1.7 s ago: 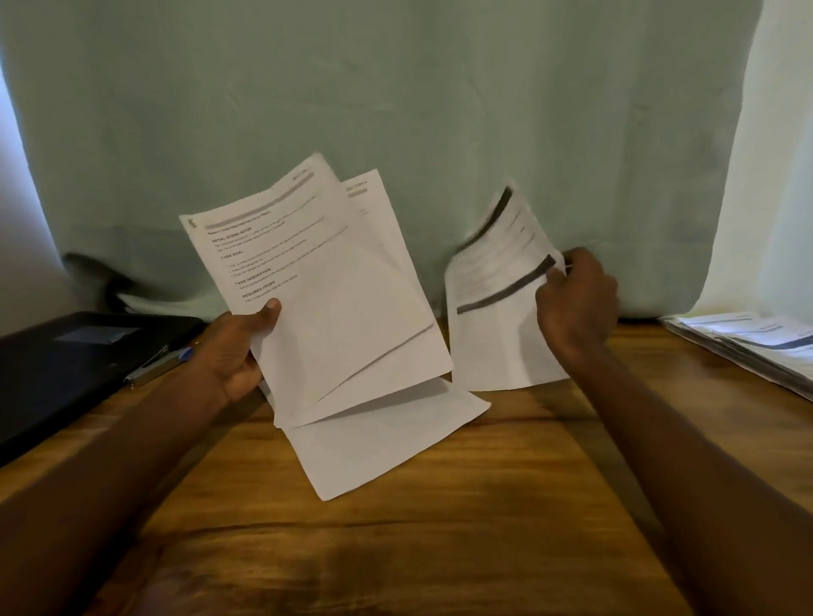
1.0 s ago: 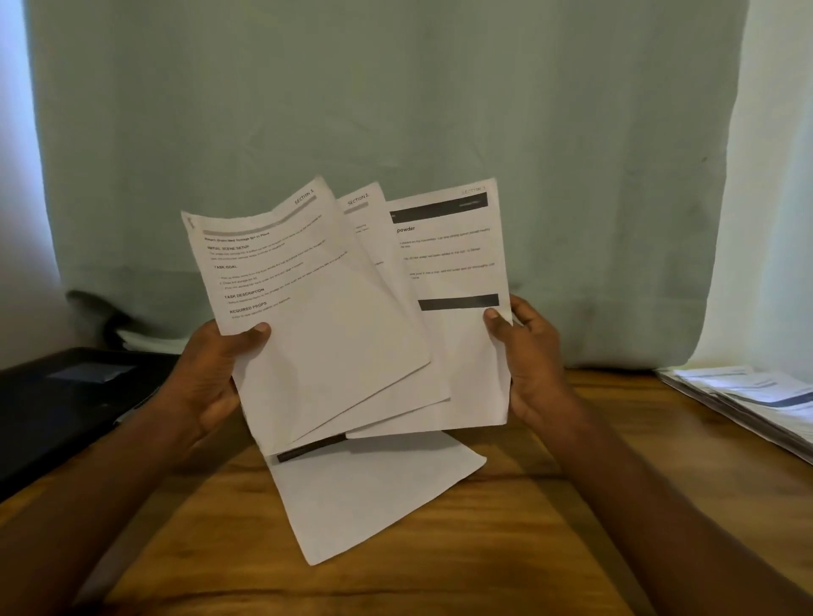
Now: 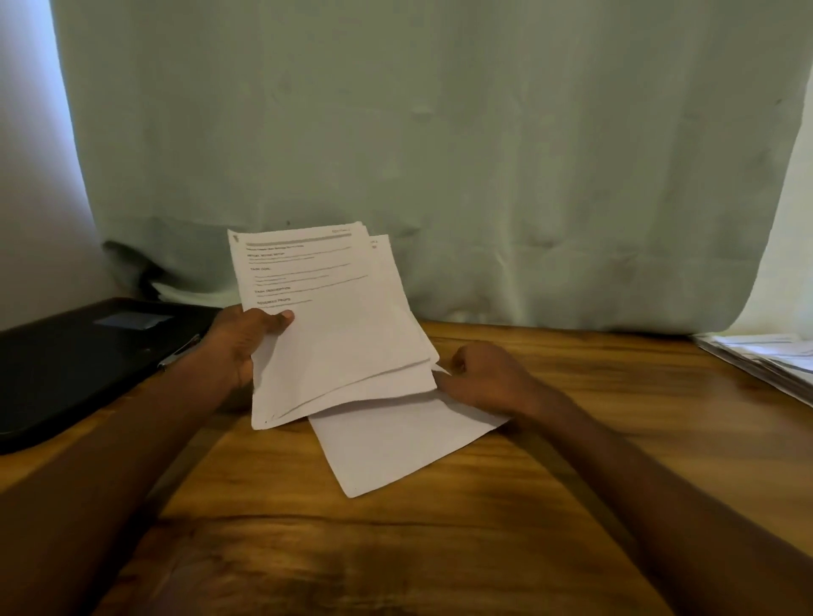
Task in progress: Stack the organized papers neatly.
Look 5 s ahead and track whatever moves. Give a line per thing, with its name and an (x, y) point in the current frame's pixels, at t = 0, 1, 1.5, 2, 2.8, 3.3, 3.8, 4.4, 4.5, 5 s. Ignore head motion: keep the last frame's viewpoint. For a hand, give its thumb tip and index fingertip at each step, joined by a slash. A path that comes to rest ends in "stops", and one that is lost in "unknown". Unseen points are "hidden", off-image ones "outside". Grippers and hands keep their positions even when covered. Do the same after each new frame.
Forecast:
stack of printed papers: (333, 324) (310, 278) (360, 298) (395, 255) (406, 266) (410, 259) (407, 269) (401, 266) (397, 275) (408, 351)
sheet with black bars: (400, 429) (433, 274) (452, 286) hidden hidden hidden hidden hidden hidden hidden
left hand: (294, 317)/(286, 301) (270, 277)/(263, 257) (310, 288)/(306, 267) (354, 270)/(325, 227) (376, 314)/(366, 300) (377, 339)/(360, 320) (380, 337)/(367, 308) (379, 346)/(370, 314) (377, 347)/(371, 319) (362, 336)/(374, 326)
right hand: (427, 366)/(458, 379) (465, 303)/(471, 290) (451, 305)/(435, 301) (440, 286)/(446, 266) (439, 307)/(450, 291) (440, 337)/(448, 324) (434, 341)/(450, 325) (436, 334)/(445, 323) (434, 337)/(447, 324) (451, 340)/(450, 346)

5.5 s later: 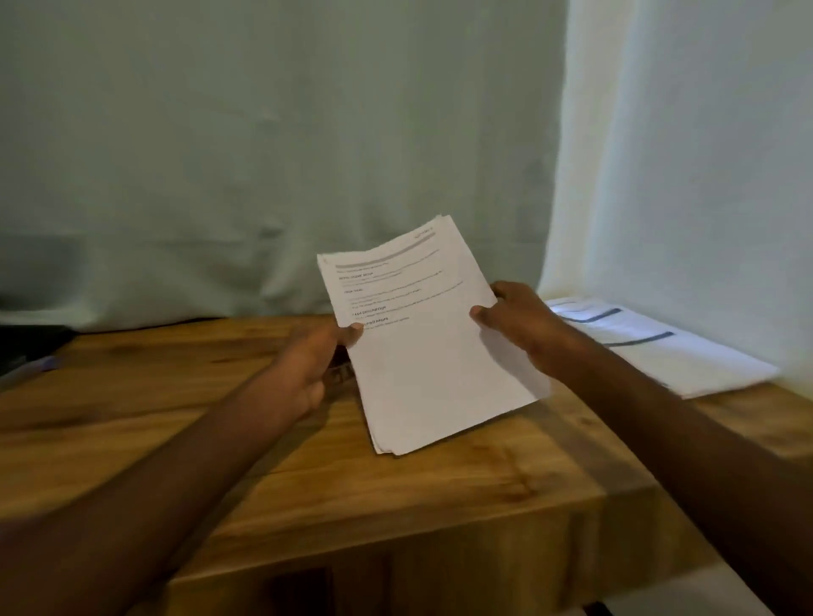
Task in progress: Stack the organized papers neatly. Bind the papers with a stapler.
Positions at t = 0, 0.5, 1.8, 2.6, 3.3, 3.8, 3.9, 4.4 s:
stack of printed papers: (426, 337) (805, 358) (384, 324) stops
small metal stapler with blue tip: (25, 371) (25, 371) (25, 371) (41, 369) (92, 378) (254, 348) (303, 344) (467, 361)
left hand: (350, 331)/(355, 322) (608, 342)/(603, 336) (422, 349)/(413, 313) outside outside (134, 383)/(148, 342) (198, 373)/(213, 331) (360, 368)/(368, 338)
right hand: (465, 309)/(465, 301) (723, 336)/(729, 312) (502, 335)/(506, 316) (67, 383)/(75, 356) (61, 394)/(55, 391) (238, 366)/(222, 351) (284, 356)/(277, 349) (455, 360)/(463, 370)

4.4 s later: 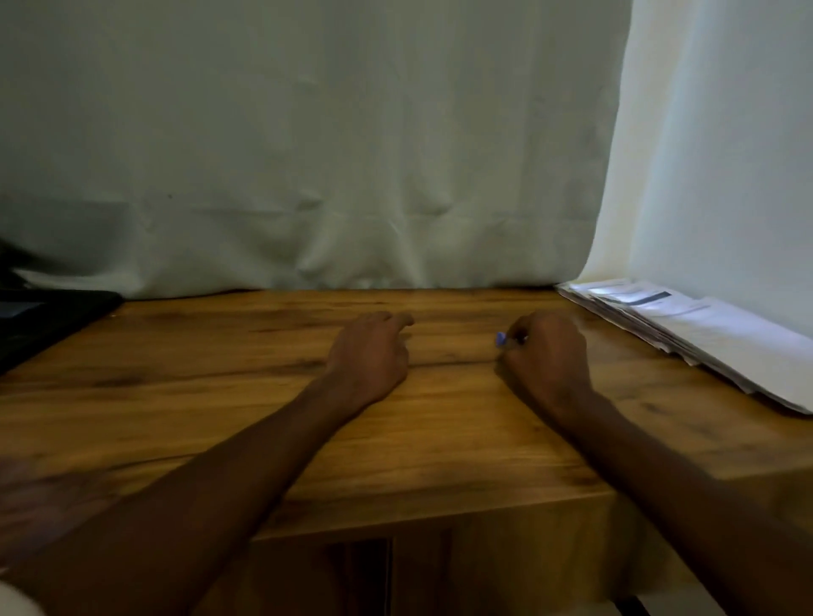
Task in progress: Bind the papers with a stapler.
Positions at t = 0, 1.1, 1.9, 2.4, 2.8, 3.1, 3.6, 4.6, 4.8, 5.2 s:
stack of printed papers: (743, 345) (743, 345) (735, 363) (747, 311) (686, 239) (518, 222) (323, 238) (318, 250) (322, 249) (334, 206)
left hand: (405, 343)/(413, 313) (675, 346)/(681, 354) (755, 372)/(728, 380) (744, 343)/(737, 360) (654, 304)/(648, 305) (512, 264)/(506, 253) (290, 261)/(281, 243) (265, 279)/(253, 266) (268, 279)/(257, 266) (287, 255)/(270, 229)
right hand: (505, 338)/(513, 349) (716, 321)/(717, 292) outside outside (784, 295)/(781, 282) (596, 273)/(595, 260) (352, 258)/(361, 249) (368, 259)/(379, 256) (369, 252)/(376, 248) (358, 249)/(366, 234)

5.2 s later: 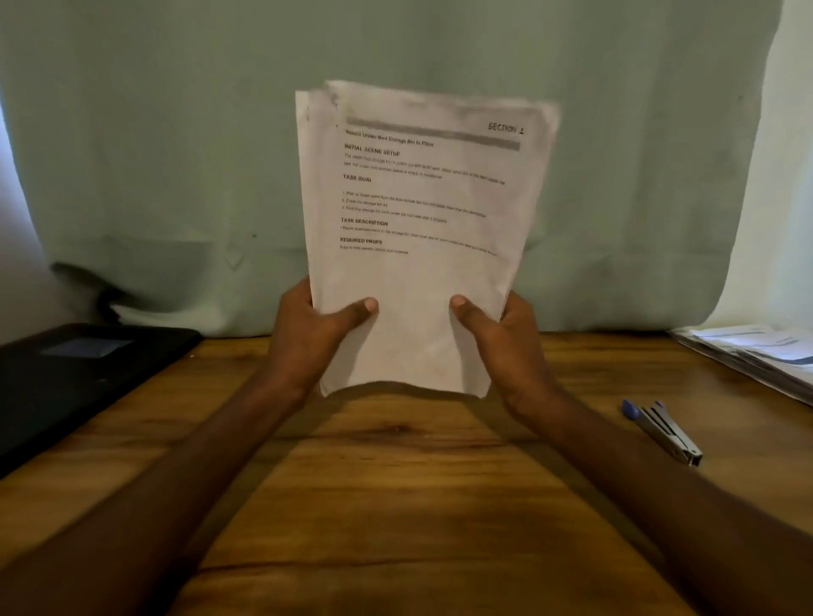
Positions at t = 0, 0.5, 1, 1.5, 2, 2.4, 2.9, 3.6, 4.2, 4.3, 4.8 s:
stack of printed papers: (417, 244) (416, 277) (409, 271) (419, 259) (403, 270) (415, 259) (405, 259) (411, 275) (423, 298) (428, 305) (394, 284)
left hand: (375, 304)/(357, 274) (393, 341)/(371, 321) (387, 356)/(357, 335) (386, 354)/(354, 332) (387, 368)/(360, 342) (384, 364)/(356, 345) (383, 366)/(352, 347) (380, 377)/(353, 344) (343, 334)/(342, 325) (355, 322)/(359, 317) (333, 322)/(327, 291)
right hand: (456, 297)/(462, 278) (443, 331)/(447, 321) (441, 360)/(451, 343) (448, 336)/(461, 325) (442, 351)/(450, 343) (445, 360)/(444, 348) (441, 376)/(444, 358) (430, 377)/(436, 355) (470, 330)/(472, 319) (467, 333)/(471, 321) (479, 315)/(485, 306)

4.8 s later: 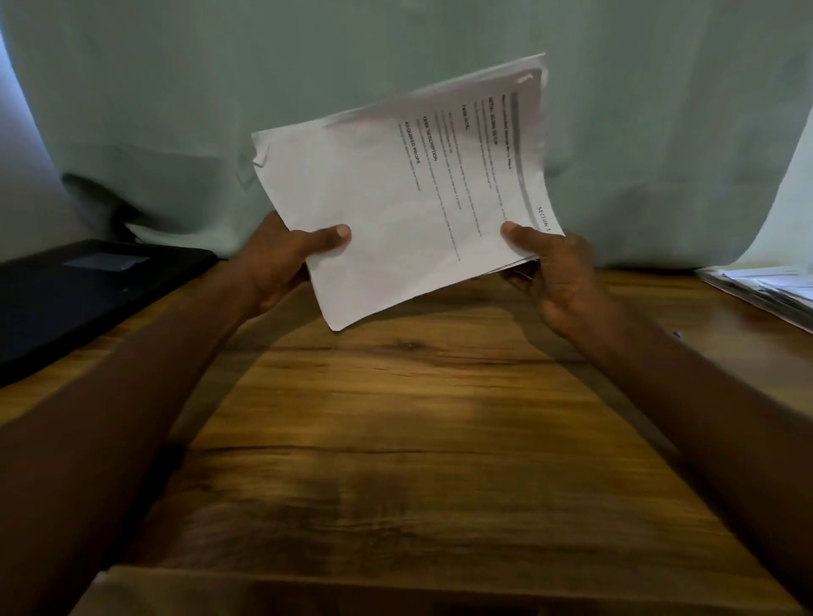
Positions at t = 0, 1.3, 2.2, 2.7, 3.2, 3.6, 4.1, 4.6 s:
stack of printed papers: (413, 197) (409, 211) (415, 259) (401, 385) (404, 294) (424, 173) (424, 188) (422, 192)
left hand: (349, 233)/(343, 203) (363, 221)/(340, 206) (361, 271)/(359, 254) (394, 269)/(402, 285) (366, 238)/(366, 226) (366, 168)/(357, 144) (386, 214)/(372, 204) (388, 216)/(384, 207)
right hand: (500, 233)/(508, 225) (485, 248)/(501, 222) (494, 282)/(497, 264) (488, 342)/(473, 329) (437, 309)/(426, 288) (470, 205)/(476, 178) (449, 239)/(461, 222) (443, 254)/(462, 249)

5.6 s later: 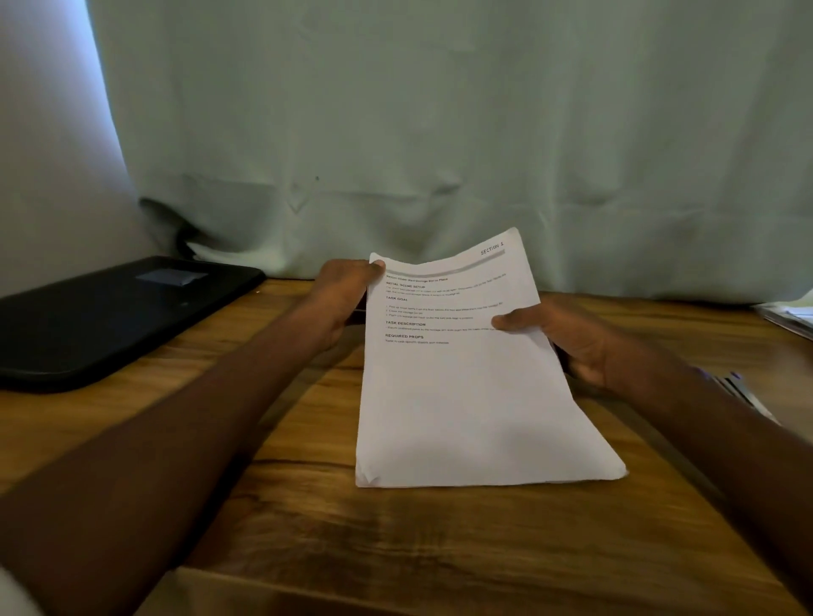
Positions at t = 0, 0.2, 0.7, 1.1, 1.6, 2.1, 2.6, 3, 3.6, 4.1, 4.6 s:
stack of printed papers: (464, 362) (466, 377) (458, 375) (450, 379) (466, 360) (474, 363) (470, 363) (455, 404) (477, 440) (482, 445) (476, 458)
small metal stapler with blue tip: (743, 392) (743, 392) (743, 392) (743, 392) (743, 392) (743, 392) (622, 361) (606, 276) (516, 292) (514, 291) (500, 299)
left hand: (383, 267)/(391, 278) (369, 267)/(381, 276) (374, 282)/(377, 289) (373, 276)/(374, 284) (420, 306)/(427, 298) (427, 307)/(428, 300) (424, 308)/(424, 299) (441, 328)/(447, 317) (475, 341)/(484, 325) (476, 320)/(480, 321) (458, 312)/(458, 319)
right hand: (496, 329)/(482, 309) (490, 335)/(474, 314) (486, 334)/(470, 315) (489, 316)/(481, 311) (504, 313)/(495, 306) (609, 336)/(652, 316) (580, 359)/(583, 337) (591, 262)/(595, 271) (501, 304)/(515, 320) (494, 308)/(504, 314) (486, 317)/(486, 315)

